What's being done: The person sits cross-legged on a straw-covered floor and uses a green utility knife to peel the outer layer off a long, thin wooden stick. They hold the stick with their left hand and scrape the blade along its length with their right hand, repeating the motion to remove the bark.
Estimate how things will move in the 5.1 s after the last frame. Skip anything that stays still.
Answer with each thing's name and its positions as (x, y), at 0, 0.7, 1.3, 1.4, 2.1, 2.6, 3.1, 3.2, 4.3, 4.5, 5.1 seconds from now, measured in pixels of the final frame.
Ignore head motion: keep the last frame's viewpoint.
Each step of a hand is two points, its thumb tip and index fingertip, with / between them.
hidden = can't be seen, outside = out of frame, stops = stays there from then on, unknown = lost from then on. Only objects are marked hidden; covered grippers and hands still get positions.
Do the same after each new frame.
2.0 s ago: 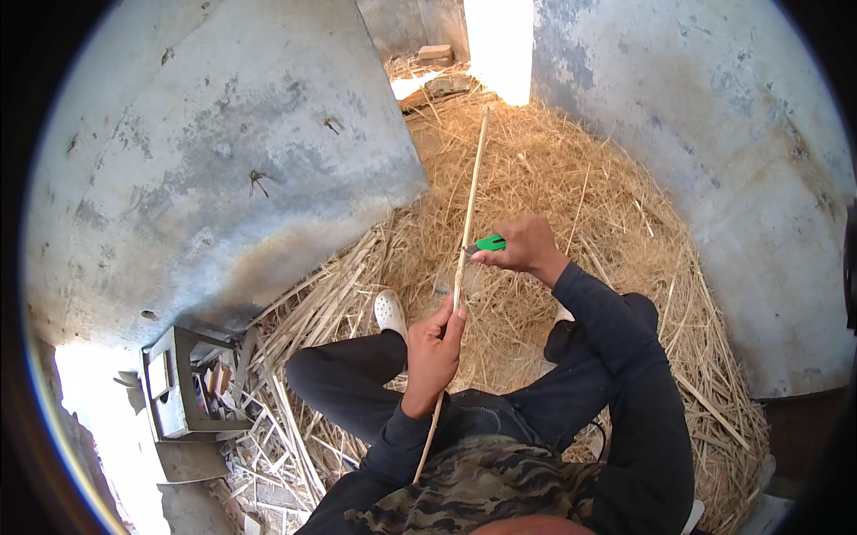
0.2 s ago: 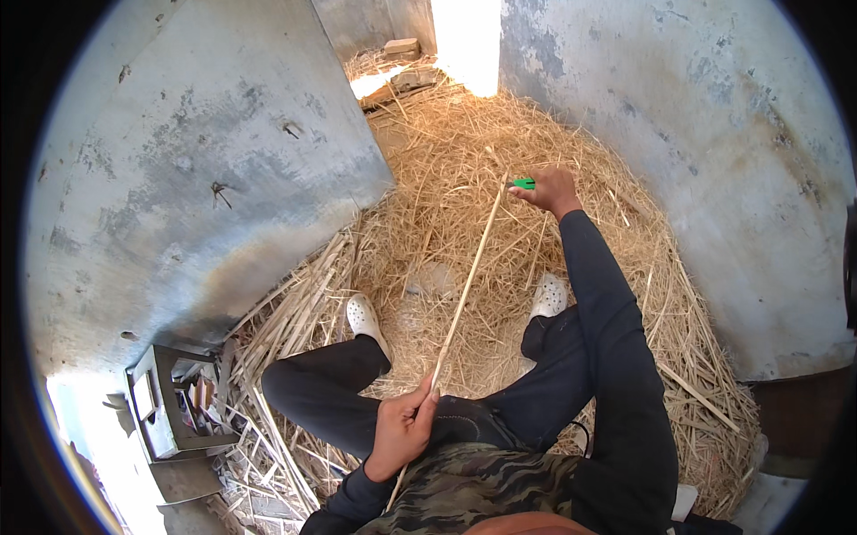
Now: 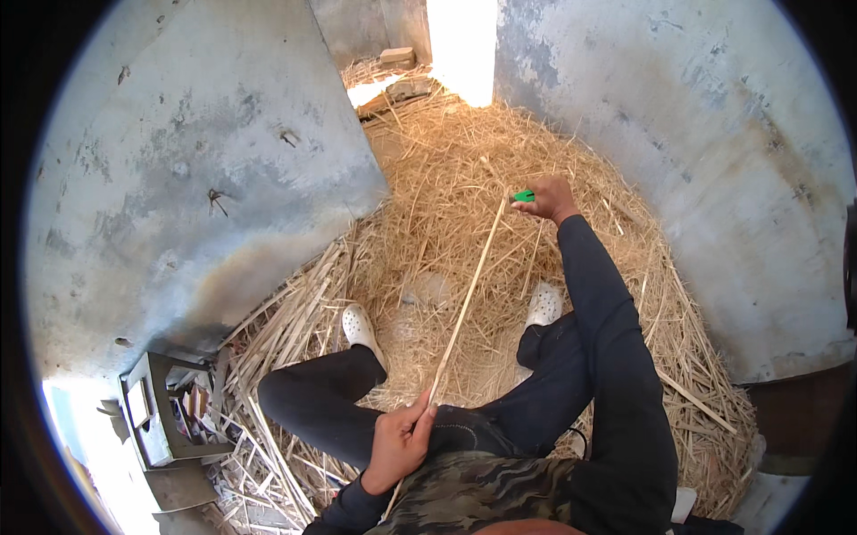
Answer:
long thin wooden stick: (446, 353) (407, 341) (399, 369) (380, 338) (412, 301) (407, 298) (435, 323) (441, 342) (447, 357) (358, 377) (410, 299)
green utility knife: (525, 197) (486, 187) (580, 172) (570, 172) (448, 252) (434, 256) (490, 173) (514, 159) (526, 188) (596, 185) (446, 261)
left hand: (430, 412)/(428, 394) (402, 403)/(398, 385) (398, 452)/(396, 440) (383, 411)/(377, 398) (414, 343)/(407, 323) (411, 343)/(405, 321) (426, 390)/(421, 364) (426, 412)/(423, 386) (426, 423)/(424, 405) (358, 448)/(365, 435) (417, 344)/(413, 322)
right hand: (512, 201)/(539, 192) (474, 196)/(502, 198) (563, 147)/(572, 173) (560, 165)/(573, 187) (429, 277)/(467, 263) (417, 281)/(458, 261) (471, 180)/(506, 189) (493, 167)/(515, 169) (515, 199)/(538, 183) (578, 162)/(585, 179) (429, 282)/(464, 262)

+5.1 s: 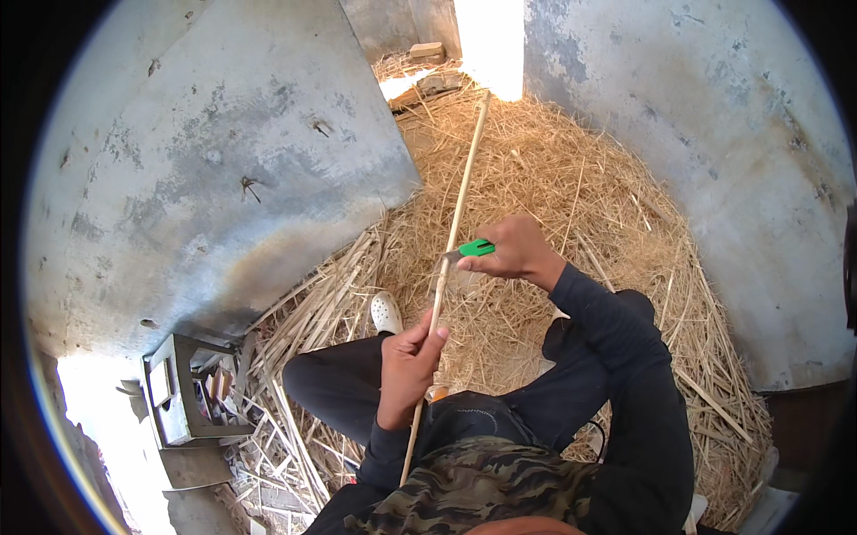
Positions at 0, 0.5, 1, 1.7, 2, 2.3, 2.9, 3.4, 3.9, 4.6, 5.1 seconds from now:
long thin wooden stick: (441, 284) (437, 286) (473, 317) (457, 294) (462, 314) (438, 297) (465, 320) (468, 337) (466, 322) (442, 287) (461, 293)
green utility knife: (477, 249) (475, 226) (539, 155) (496, 224) (515, 191) (472, 263) (513, 191) (555, 172) (585, 162) (473, 262) (499, 202)
left hand: (445, 327)/(442, 306) (445, 334)/(440, 310) (464, 382)/(462, 356) (458, 348)/(452, 320) (455, 358)/(450, 332) (440, 353)/(435, 328) (457, 384)/(455, 357) (456, 392)/(456, 369) (441, 398)/(440, 376) (443, 321)/(450, 301) (462, 341)/(458, 317)
right hand: (460, 268)/(494, 250) (457, 248)/(491, 239) (520, 154)/(549, 175) (477, 239)/(512, 237) (487, 208)/(514, 220) (454, 284)/(489, 261) (490, 205)/(510, 202) (542, 179)/(569, 178) (567, 153)/(582, 172) (458, 270)/(497, 255) (478, 212)/(510, 221)

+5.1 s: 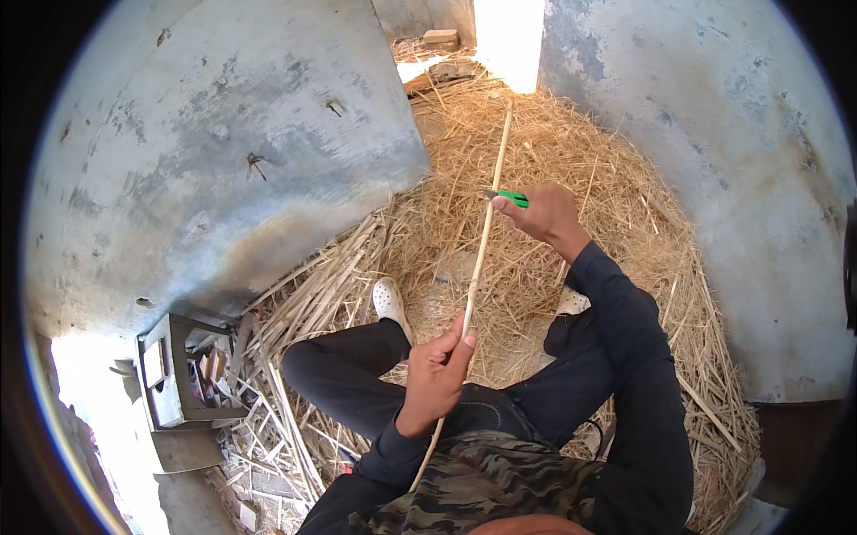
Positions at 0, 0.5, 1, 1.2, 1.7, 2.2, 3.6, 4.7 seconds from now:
long thin wooden stick: (473, 289) (455, 287) (468, 299) (478, 304) (467, 316) (460, 276) (457, 292) (489, 299)
green utility knife: (513, 198) (483, 255) (512, 192) (533, 161) (606, 153) (498, 239) (490, 232) (593, 139)
left hand: (472, 338)/(468, 313) (463, 329)/(460, 305) (469, 347)/(463, 322) (473, 371)/(469, 342) (449, 391)/(455, 372) (459, 307)/(469, 286) (459, 343)/(461, 317) (469, 363)/(480, 343)
right hand: (492, 207)/(521, 218) (466, 266)/(495, 263) (496, 199)/(528, 204) (520, 159)/(550, 177) (590, 140)/(609, 175) (479, 255)/(516, 245) (475, 241)/(494, 240) (590, 121)/(566, 134)

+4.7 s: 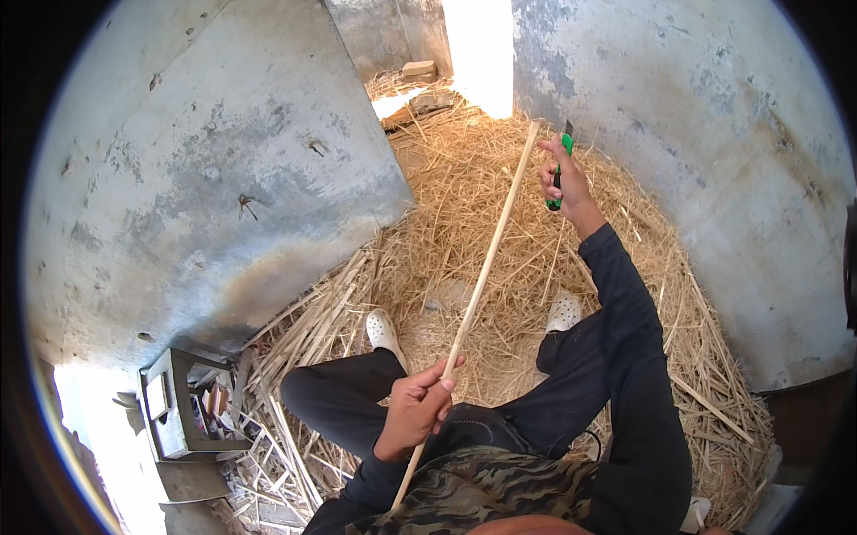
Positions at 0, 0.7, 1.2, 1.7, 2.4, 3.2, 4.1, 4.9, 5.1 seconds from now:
long thin wooden stick: (467, 318) (443, 303) (447, 300) (446, 312) (438, 327) (435, 313) (466, 331) (430, 321) (433, 323)
green utility knife: (562, 158) (496, 227) (486, 237) (490, 221) (543, 193) (466, 271) (551, 163) (468, 256) (478, 228)
left hand: (451, 379)/(462, 360) (441, 309)/(457, 305) (446, 308)/(460, 298) (446, 341)/(457, 325) (433, 370)/(440, 351) (427, 343)/(446, 331) (449, 401)/(467, 387) (419, 364)/(434, 349) (421, 374)/(436, 359)
right hand: (557, 141)/(536, 155) (479, 239)/(503, 237) (467, 253)/(503, 244) (471, 236)/(511, 232) (521, 190)/(546, 213) (450, 282)/(480, 271) (534, 162)/(545, 175) (450, 265)/(484, 261) (458, 241)/(497, 241)

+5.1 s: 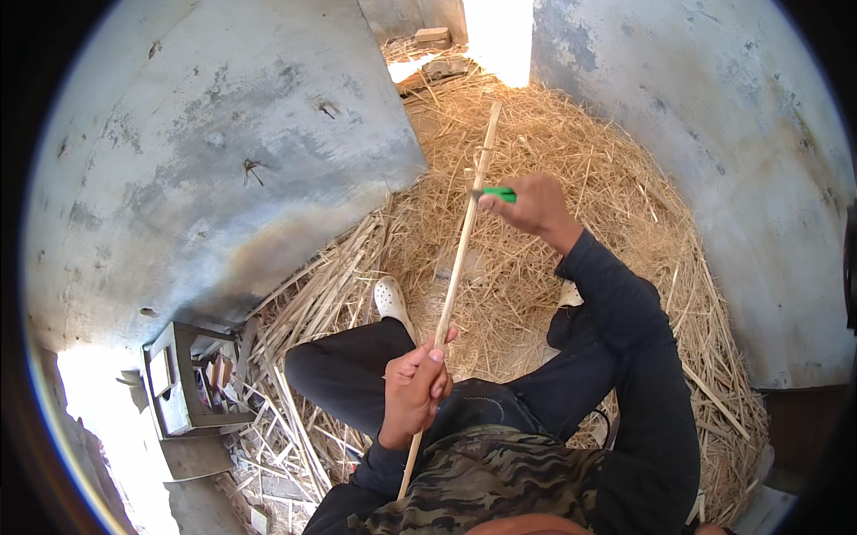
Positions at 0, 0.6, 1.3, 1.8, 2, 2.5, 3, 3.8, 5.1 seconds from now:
long thin wooden stick: (451, 294) (485, 307) (468, 317) (470, 316) (458, 304) (456, 278) (456, 284) (442, 344) (491, 317)
green utility knife: (499, 194) (609, 149) (520, 141) (609, 131) (574, 173) (494, 207) (487, 224) (632, 158) (561, 154)
left hand: (438, 348)/(453, 333) (451, 387)/(465, 371) (459, 363)/(458, 341) (455, 357)/(468, 348) (449, 334)/(461, 324) (456, 298)/(459, 281) (458, 327)/(462, 309) (440, 392)/(443, 376) (478, 375)/(475, 349)
right hand: (479, 207)/(518, 209) (595, 138)/(612, 166) (503, 148)/(517, 150) (582, 125)/(580, 136) (562, 173)/(579, 175) (474, 230)/(511, 232) (480, 221)/(513, 229) (612, 141)/(621, 173) (543, 157)/(574, 170)

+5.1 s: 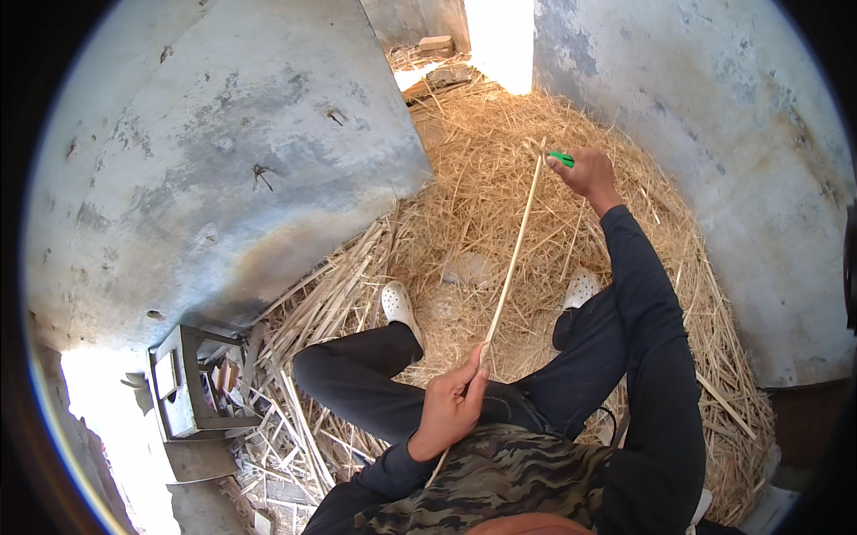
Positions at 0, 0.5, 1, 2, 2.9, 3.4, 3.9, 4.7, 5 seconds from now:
long thin wooden stick: (497, 316) (458, 328) (482, 326) (458, 301) (463, 338) (443, 299) (453, 274) (468, 289) (458, 291)
green utility knife: (562, 159) (615, 164) (542, 163) (529, 190) (535, 190) (516, 193) (488, 243) (508, 189) (495, 218)
left hand: (484, 373)/(481, 347) (448, 390)/(446, 374) (462, 390)/(461, 367) (447, 370)/(440, 348) (442, 408)/(445, 382) (425, 359)/(433, 342) (453, 312)/(452, 291) (458, 325)/(452, 301) (459, 333)/(454, 307)
right hand: (545, 162)/(575, 174) (613, 155)/(623, 166) (527, 168)/(553, 180) (517, 193)/(541, 204) (526, 204)/(550, 187) (501, 180)/(524, 217) (469, 260)/(507, 249) (474, 220)/(510, 224) (478, 232)/(515, 236)

